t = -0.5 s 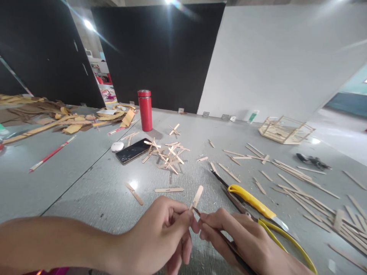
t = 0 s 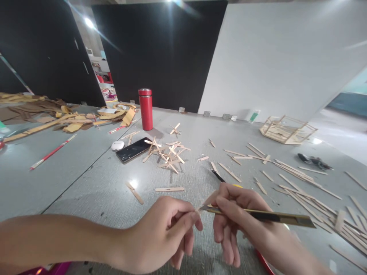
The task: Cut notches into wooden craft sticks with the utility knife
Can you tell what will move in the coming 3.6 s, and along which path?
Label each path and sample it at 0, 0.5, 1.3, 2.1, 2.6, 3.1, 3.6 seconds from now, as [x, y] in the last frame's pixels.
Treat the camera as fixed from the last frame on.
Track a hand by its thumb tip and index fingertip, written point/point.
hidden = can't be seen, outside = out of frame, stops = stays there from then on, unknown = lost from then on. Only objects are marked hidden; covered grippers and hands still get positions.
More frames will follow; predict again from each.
slim gold and black utility knife: [261, 216] [279, 241] [232, 249] [236, 262] [236, 266] [226, 268] [234, 261]
notched wooden craft stick: [203, 208] [208, 220] [187, 240] stops
left hand: [203, 212]/[196, 237] [203, 220]/[194, 234] [188, 229]/[176, 234] stops
right hand: [214, 196]/[213, 216] [224, 215]/[228, 236] [190, 220]/[196, 249] [194, 229]/[204, 253] [191, 229]/[204, 251] [189, 230]/[201, 248] [192, 227]/[204, 251]

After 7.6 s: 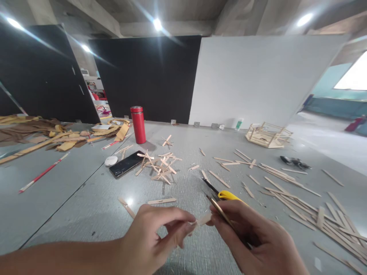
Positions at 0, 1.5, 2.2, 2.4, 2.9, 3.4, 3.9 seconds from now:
slim gold and black utility knife: [228, 220] [203, 210] [201, 209] [201, 209] [200, 211] [205, 207] [209, 211]
notched wooden craft stick: [198, 223] [187, 218] [189, 217] [189, 217] [191, 222] [185, 213] [190, 209]
left hand: [190, 226]/[196, 226] [183, 213]/[181, 223] [181, 218]/[183, 225] [182, 219]/[184, 225] [179, 225]/[184, 230] [181, 204]/[179, 213] [193, 215]/[190, 231]
right hand: [209, 213]/[208, 216] [193, 208]/[194, 214] [192, 208]/[192, 214] [192, 209]/[193, 217] [193, 210]/[193, 217] [196, 206]/[197, 211] [202, 214]/[200, 205]

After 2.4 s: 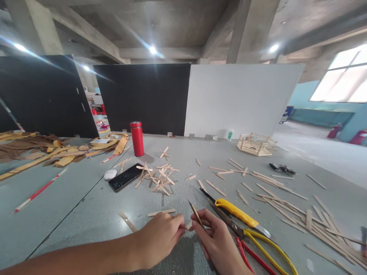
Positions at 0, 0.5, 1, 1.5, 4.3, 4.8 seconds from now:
slim gold and black utility knife: [198, 217] [197, 219] [202, 214] [206, 218] [208, 243] [206, 246]
notched wooden craft stick: [188, 226] [190, 231] [184, 222] [188, 217] [192, 227] [191, 238]
left hand: [181, 229]/[183, 236] [179, 236]/[184, 241] [180, 213]/[178, 223] [191, 221]/[189, 239] [201, 243]/[208, 265] [199, 252]/[195, 264]
right hand: [189, 217]/[191, 226] [191, 218]/[191, 226] [193, 214]/[194, 220] [199, 221]/[197, 213] [196, 243]/[196, 235] unknown

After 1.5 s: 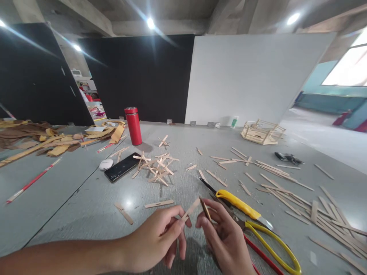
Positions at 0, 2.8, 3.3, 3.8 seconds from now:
slim gold and black utility knife: [207, 213] [210, 245] [207, 248] [205, 251]
notched wooden craft stick: [188, 213] [192, 226] [191, 237] [195, 226]
left hand: [191, 219]/[188, 235] [202, 248]/[209, 267] [200, 258]/[194, 263] [200, 253]/[191, 264]
right hand: [200, 217]/[198, 207] [196, 242]/[196, 235] unknown

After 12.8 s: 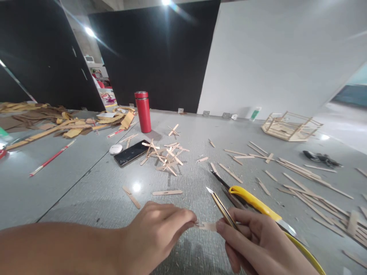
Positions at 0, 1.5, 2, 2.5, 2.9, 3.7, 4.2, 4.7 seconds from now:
slim gold and black utility knife: hidden [237, 208] [236, 212] [235, 216] [234, 210] [224, 217] [227, 210] [219, 195]
notched wooden craft stick: [202, 226] [205, 217] [204, 223] [203, 229] [203, 227] [203, 238] [201, 221] [184, 194]
notched wooden craft stick: [167, 192] [184, 199] [201, 214] [210, 223] [209, 226] [204, 236] [200, 221] [182, 195]
left hand: [188, 222]/[196, 226] [177, 204]/[184, 198] [197, 218]/[202, 218] [206, 240]/[208, 236] [198, 232]/[207, 225] [200, 257]/[184, 261] [189, 226]/[175, 240] [171, 192]/[173, 192]

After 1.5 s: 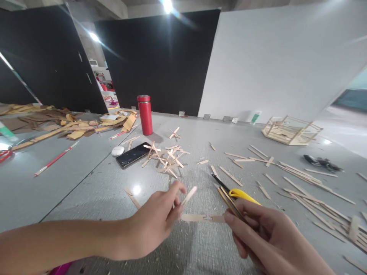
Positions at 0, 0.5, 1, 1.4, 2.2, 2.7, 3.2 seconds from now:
slim gold and black utility knife: [235, 210] [235, 213] [234, 217] [233, 211] [223, 219] [226, 212] [219, 197]
notched wooden craft stick: [204, 218] [203, 224] [202, 230] [203, 228] [202, 239] [201, 223] [185, 196]
notched wooden craft stick: [185, 201] [201, 214] [209, 223] [208, 226] [204, 237] [200, 222] [182, 197]
left hand: [177, 205]/[184, 199] [197, 218]/[201, 219] [205, 240]/[208, 236] [198, 232]/[207, 226] [199, 257]/[184, 261] [189, 227]/[176, 241] [171, 193]/[174, 194]

